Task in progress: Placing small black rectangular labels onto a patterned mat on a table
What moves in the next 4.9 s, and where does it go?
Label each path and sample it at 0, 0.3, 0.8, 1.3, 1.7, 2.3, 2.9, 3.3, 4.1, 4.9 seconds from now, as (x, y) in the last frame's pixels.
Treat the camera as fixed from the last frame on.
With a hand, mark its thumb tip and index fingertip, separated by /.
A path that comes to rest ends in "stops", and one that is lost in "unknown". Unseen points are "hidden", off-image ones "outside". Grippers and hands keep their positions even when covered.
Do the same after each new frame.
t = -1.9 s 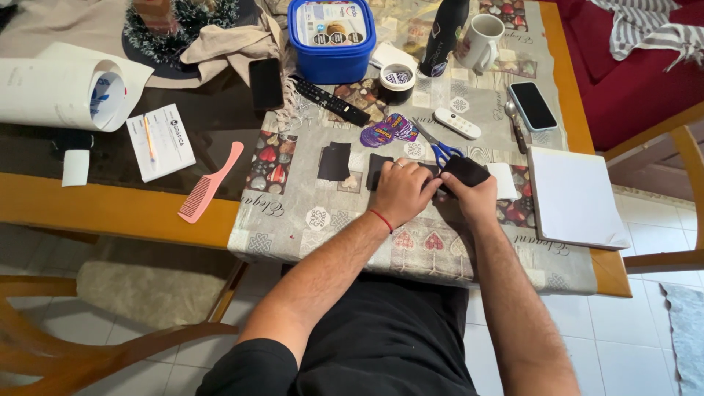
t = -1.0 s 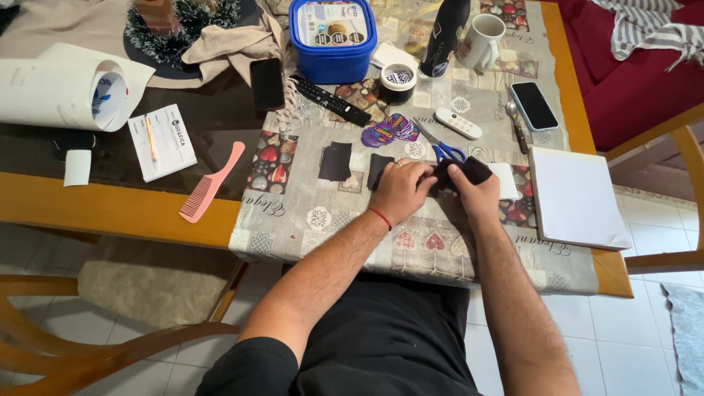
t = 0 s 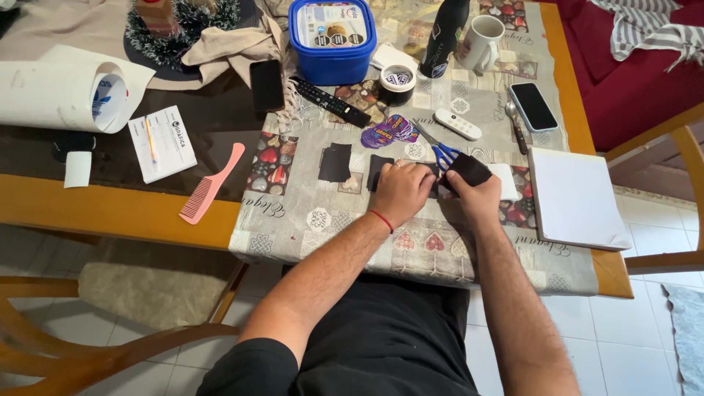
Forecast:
stack of black labels: (469, 171) (465, 173) (473, 171) (478, 170) (471, 170) (480, 171) (482, 171) (480, 170) (466, 172) (488, 171)
black label: hidden hidden (445, 174) (430, 179) (428, 174) (428, 174) hidden hidden hidden hidden
black label: hidden hidden hidden hidden hidden (450, 169) (431, 178) (429, 178) (427, 171) hidden
left hand: (433, 179)/(429, 175) (441, 184)/(436, 178) (433, 184)/(444, 155) (425, 188)/(428, 185) (431, 181)/(431, 178) (437, 184)/(430, 189) (429, 189)/(418, 193) (429, 189)/(419, 192) (439, 187)/(434, 186) (422, 188)/(415, 194)
right hand: (451, 174)/(458, 173) (440, 177)/(453, 174) (453, 168)/(457, 173) (463, 170)/(461, 160) (453, 173)/(457, 172) (449, 168)/(458, 171) (469, 171)/(465, 159) (459, 168)/(462, 161) (445, 173)/(456, 176) (480, 160)/(473, 164)

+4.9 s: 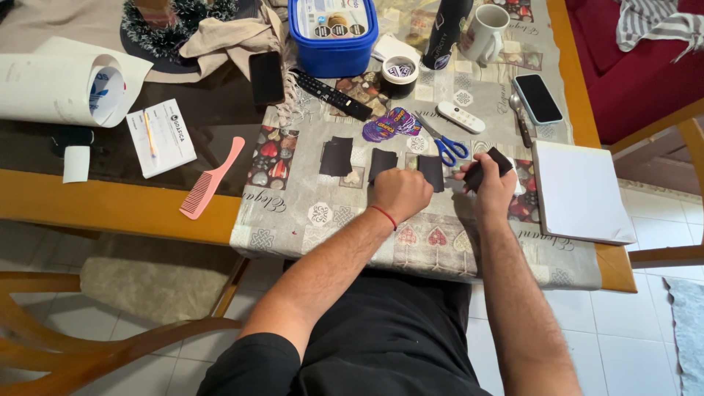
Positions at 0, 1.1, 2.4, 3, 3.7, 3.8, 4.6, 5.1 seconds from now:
stack of black labels: (491, 166) (470, 167) (412, 215) (404, 225) (414, 218) (413, 219) (406, 225) (414, 219)
black label: hidden (435, 179) (352, 207) (352, 197) (352, 197) (352, 197) hidden hidden
black label: hidden hidden hidden (384, 224) (357, 216) (355, 217) (351, 207) hidden
left hand: (424, 183)/(416, 189) (429, 179)/(422, 171) (348, 214)/(346, 204) (375, 224)/(373, 223) (355, 211)/(348, 202) (352, 211)/(344, 199) (387, 227)/(382, 220) (366, 210)/(363, 207)
right hand: (483, 155)/(475, 158) (447, 169)/(453, 170) (395, 226)/(394, 217) (380, 239)/(392, 233) (400, 226)/(393, 207) (398, 226)/(392, 207) (384, 235)/(392, 231) (397, 226)/(393, 213)

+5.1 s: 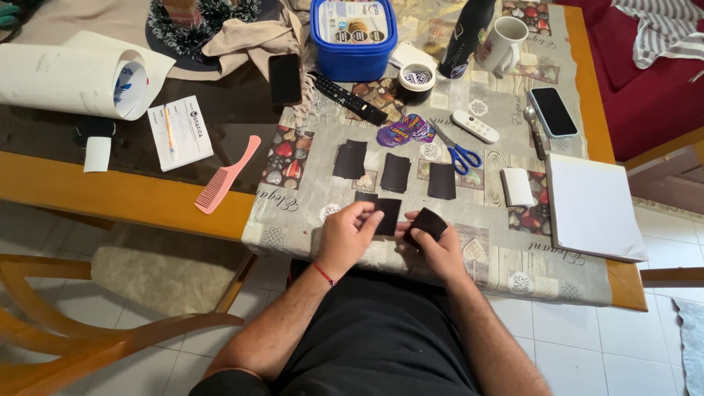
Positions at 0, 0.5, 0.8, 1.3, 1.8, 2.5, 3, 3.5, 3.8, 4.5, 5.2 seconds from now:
stack of black labels: (427, 224) (423, 226) (421, 227) (417, 230) (414, 233) (420, 232) (420, 228) (416, 230) (416, 232) (424, 228) (419, 231)
black label: (386, 217) (373, 218) (372, 218) (372, 209) (372, 209) hidden hidden hidden hidden hidden hidden
black label: hidden hidden hidden hidden (400, 229) (385, 215) (375, 224) (373, 215) (373, 215) hidden hidden
left hand: (380, 214)/(376, 210) (367, 214)/(362, 198) (367, 217)/(360, 200) (397, 225)/(392, 218) (394, 223)/(392, 224) (376, 209)/(373, 208) (367, 215)/(362, 198) (390, 222)/(387, 213) (400, 232)/(396, 227) (365, 212)/(359, 197) (400, 229)/(394, 216)
right hand: (409, 231)/(405, 217) (405, 231)/(401, 217) (402, 235)/(400, 224) (397, 237)/(404, 230) (397, 241)/(402, 233) (401, 236)/(403, 232) (407, 234)/(400, 223) (402, 234)/(405, 234) (396, 236)/(402, 233) (407, 231)/(401, 221) (401, 235)/(406, 236)

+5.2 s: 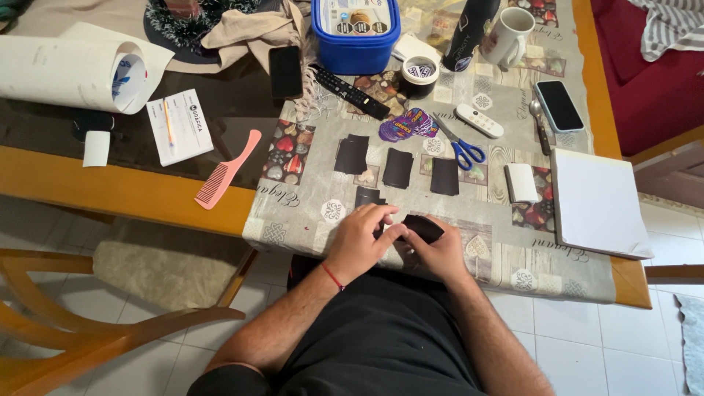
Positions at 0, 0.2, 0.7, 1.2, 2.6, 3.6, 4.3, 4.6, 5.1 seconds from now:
black label: hidden hidden (403, 222) (378, 215) hidden hidden hidden hidden hidden
black label: hidden hidden hidden hidden (400, 217) (380, 206) hidden hidden hidden
black label: hidden hidden hidden hidden hidden hidden (404, 220) (385, 210) (378, 215)
left hand: (402, 226)/(397, 213) (405, 231)/(403, 224) (397, 220)/(394, 217) (371, 210)/(368, 193) (390, 214)/(389, 212) (398, 220)/(396, 207) (398, 216)/(397, 211) (378, 201)/(376, 194) (370, 205)/(367, 191)
right hand: (404, 232)/(408, 233) (405, 231)/(409, 233) (399, 233)/(406, 233) (414, 226)/(409, 216) (413, 226)/(413, 223) (409, 226)/(411, 221) (401, 231)/(403, 225) (402, 234)/(403, 218) (402, 233)/(403, 218)

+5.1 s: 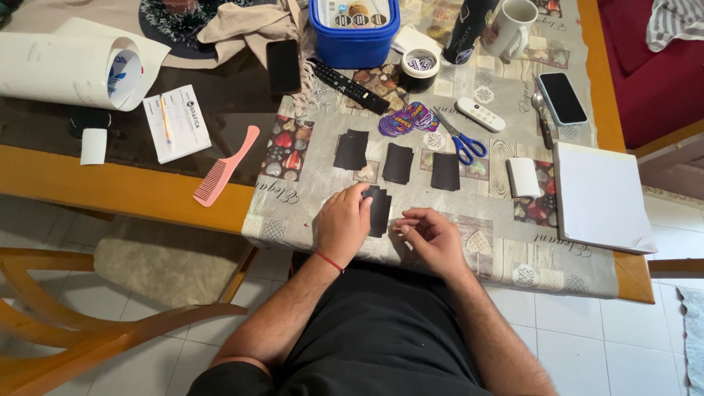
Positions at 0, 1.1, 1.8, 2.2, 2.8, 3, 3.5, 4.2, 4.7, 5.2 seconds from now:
second stack of black labels: hidden hidden (521, 168) (531, 164) (476, 200) (465, 204) (440, 218) (470, 206) (472, 208) (474, 213)
left hand: (370, 201)/(367, 186) (372, 204)/(364, 190) (371, 203)/(366, 192) (371, 204)/(365, 192) (371, 202)/(365, 193) (377, 205)/(372, 199) (420, 221)/(414, 201) (407, 204)/(408, 188) (417, 205)/(417, 189) (442, 245)/(432, 250)
right hand: (403, 229)/(403, 214) (505, 186)/(534, 174) (508, 187)/(529, 181) (523, 179)/(540, 168) (470, 209)/(466, 188) (448, 214)/(453, 204) (415, 235)/(432, 217) (457, 208)/(463, 208) (459, 211)/(467, 208) (443, 223)/(457, 207)

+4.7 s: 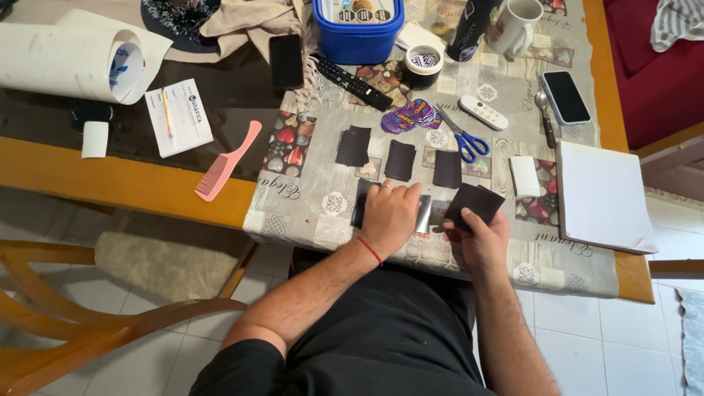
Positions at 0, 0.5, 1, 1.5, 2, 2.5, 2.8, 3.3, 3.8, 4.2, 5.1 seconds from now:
second stack of black labels: (474, 206) (475, 211) (477, 214) (488, 206) (474, 210) (470, 212) (492, 208) (486, 209) (475, 212) (467, 214) (483, 213)
black label: hidden (442, 211) (439, 210) (425, 216) (424, 208) hidden hidden hidden hidden hidden hidden
black label: hidden hidden hidden hidden hidden (448, 212) (435, 210) (431, 218) (429, 209) (429, 209) hidden
left hand: (418, 203)/(419, 186) (444, 243)/(434, 247) (431, 221)/(421, 225) (412, 222)/(409, 225) (440, 220)/(433, 212) (436, 217)/(438, 210) (425, 223)/(425, 197) (415, 227)/(418, 220) (434, 224)/(433, 213) (439, 228)/(443, 213) (415, 231)/(416, 229)
right hand: (461, 209)/(468, 206) (445, 220)/(458, 205) (449, 220)/(461, 204) (467, 211)/(483, 199) (446, 218)/(461, 213) (453, 216)/(469, 193) (482, 210)/(491, 198) (463, 213)/(479, 195) (447, 217)/(460, 212) (438, 221)/(456, 213) (469, 216)/(475, 197)

